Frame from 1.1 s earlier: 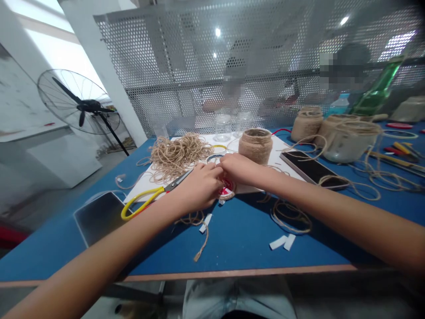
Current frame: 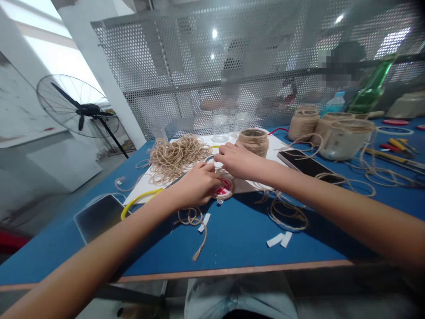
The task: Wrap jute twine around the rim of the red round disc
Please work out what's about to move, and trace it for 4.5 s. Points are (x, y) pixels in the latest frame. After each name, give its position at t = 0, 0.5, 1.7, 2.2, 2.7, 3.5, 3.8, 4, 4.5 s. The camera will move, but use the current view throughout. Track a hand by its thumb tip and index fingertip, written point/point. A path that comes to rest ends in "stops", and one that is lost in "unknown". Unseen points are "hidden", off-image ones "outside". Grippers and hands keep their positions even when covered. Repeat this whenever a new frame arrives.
long jute twine strand: (274, 195) (275, 199) (273, 201) (272, 203) (268, 203) (258, 203) stops
left hand: (216, 191)/(217, 193) (216, 189)/(219, 192) (209, 173)/(209, 174) (203, 181)/(203, 183) (211, 184)/(208, 187) (201, 189)/(215, 185) (203, 191)/(215, 187) (205, 192)/(213, 188) (210, 188)/(220, 188)
right hand: (222, 166)/(219, 164) (229, 188)/(220, 187) (229, 186)/(223, 189) (229, 186)/(224, 188) (229, 187)/(218, 188) stops

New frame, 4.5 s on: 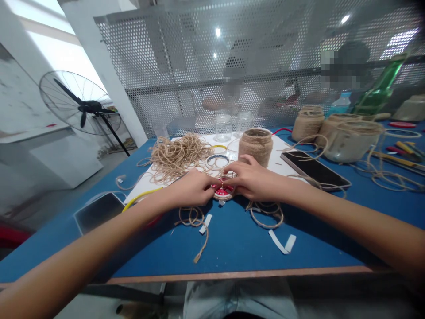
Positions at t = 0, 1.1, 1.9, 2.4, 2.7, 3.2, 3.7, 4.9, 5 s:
red round disc: (223, 190) (223, 190) (223, 188) (226, 185) (230, 184) (219, 165) (222, 166) (222, 168) (223, 164)
long jute twine strand: (264, 206) (263, 207) (268, 214) (268, 216) (269, 216) (273, 202) (274, 199) (271, 199) (271, 199)
left hand: (213, 189)/(224, 190) (215, 189)/(221, 193) (204, 178)/(207, 182) (215, 173)/(214, 177) (227, 175)/(223, 173) (216, 159)/(221, 149) (216, 157)/(219, 155) (208, 162)/(213, 162) (205, 167)/(213, 167)
right hand: (235, 188)/(222, 186) (235, 187)/(225, 187) (246, 194)/(242, 192) (241, 194)/(247, 187) (240, 197)/(254, 184) (270, 173)/(262, 166) (235, 151)/(220, 152) (220, 171)/(215, 167) (222, 167)/(215, 163)

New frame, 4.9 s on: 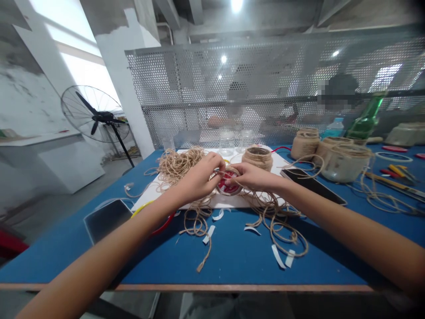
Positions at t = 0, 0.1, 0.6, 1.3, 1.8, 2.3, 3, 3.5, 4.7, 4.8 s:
red round disc: (229, 182) (230, 178) (230, 171) (229, 169) (229, 169) (227, 169) (225, 176) (227, 174) stops
left hand: (218, 176)/(222, 176) (215, 180)/(221, 180) (220, 187)/(223, 187) (227, 189)/(222, 191) (233, 203)/(236, 203) (220, 169)/(220, 172) (218, 170)/(214, 167) (218, 178)/(221, 172) (222, 177)/(217, 160) (221, 175)/(221, 168)
right hand: (227, 184)/(222, 180) (228, 181)/(223, 177) (229, 171)/(224, 165) (228, 168)/(225, 165) (228, 167)/(227, 164) (228, 167)/(224, 162) (225, 174)/(226, 167) (227, 171)/(231, 165) (230, 168)/(236, 164) (229, 168)/(234, 164)

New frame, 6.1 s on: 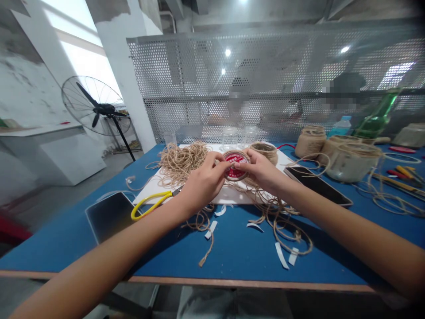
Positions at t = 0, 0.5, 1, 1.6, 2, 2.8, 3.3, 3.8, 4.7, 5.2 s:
left hand: (225, 173)/(232, 165) (227, 175)/(236, 166) (224, 168)/(226, 153) (227, 171)/(232, 156) (226, 173)/(229, 154) (224, 177)/(231, 167) (226, 177)/(235, 166) (224, 166)/(226, 156) (227, 170)/(225, 159) (225, 169)/(221, 167)

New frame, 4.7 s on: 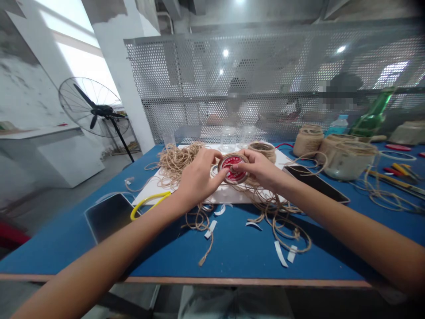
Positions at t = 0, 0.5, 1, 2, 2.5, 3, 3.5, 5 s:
red round disc: (234, 169) (233, 167) (235, 161) (238, 161) (238, 162) (238, 160) (234, 162) (235, 165)
left hand: (225, 169)/(223, 159) (223, 169)/(220, 167) (225, 175)/(228, 172) (228, 180)/(235, 179) (230, 186)/(234, 185) (235, 188)/(242, 183) (224, 161)/(226, 159) (229, 176)/(227, 167)
right hand: (233, 167)/(237, 162) (232, 165)/(235, 161) (236, 159)/(239, 155) (240, 159)/(245, 155) (241, 160)/(245, 156) (241, 158)/(246, 154) (238, 160)/(238, 154) (236, 160)/(239, 157)

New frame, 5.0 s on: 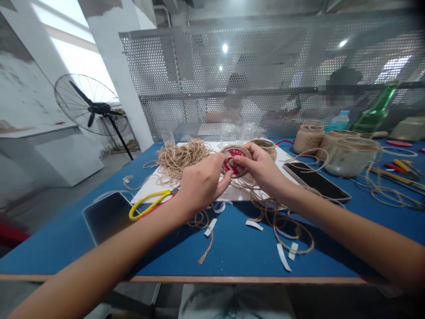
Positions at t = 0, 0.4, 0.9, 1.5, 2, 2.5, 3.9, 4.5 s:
left hand: (229, 173)/(227, 164) (236, 187)/(230, 183) (224, 170)/(224, 162) (222, 173)/(236, 156) (224, 173)/(237, 155) (220, 173)/(236, 154) (222, 172)/(238, 157) (225, 174)/(238, 161)

